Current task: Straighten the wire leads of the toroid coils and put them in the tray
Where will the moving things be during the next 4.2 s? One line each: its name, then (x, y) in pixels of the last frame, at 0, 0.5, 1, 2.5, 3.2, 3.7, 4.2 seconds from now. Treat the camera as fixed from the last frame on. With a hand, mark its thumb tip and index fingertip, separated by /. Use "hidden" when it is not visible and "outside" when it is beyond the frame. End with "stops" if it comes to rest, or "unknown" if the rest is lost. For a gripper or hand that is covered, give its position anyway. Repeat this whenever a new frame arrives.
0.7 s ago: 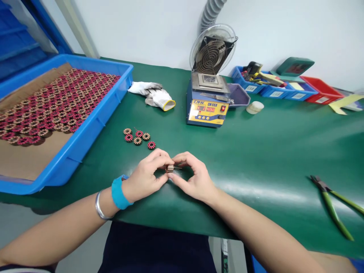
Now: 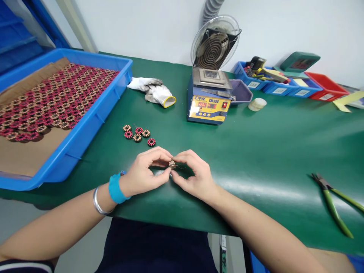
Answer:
copper-wound toroid coil: (172, 164) (172, 165) (172, 167) (172, 171) stops
left hand: (169, 170)/(173, 165) (169, 169)/(173, 167) (168, 168)/(173, 169) (168, 170)/(172, 173) (167, 174)/(173, 171) (168, 171)/(173, 173) (167, 171)/(174, 171)

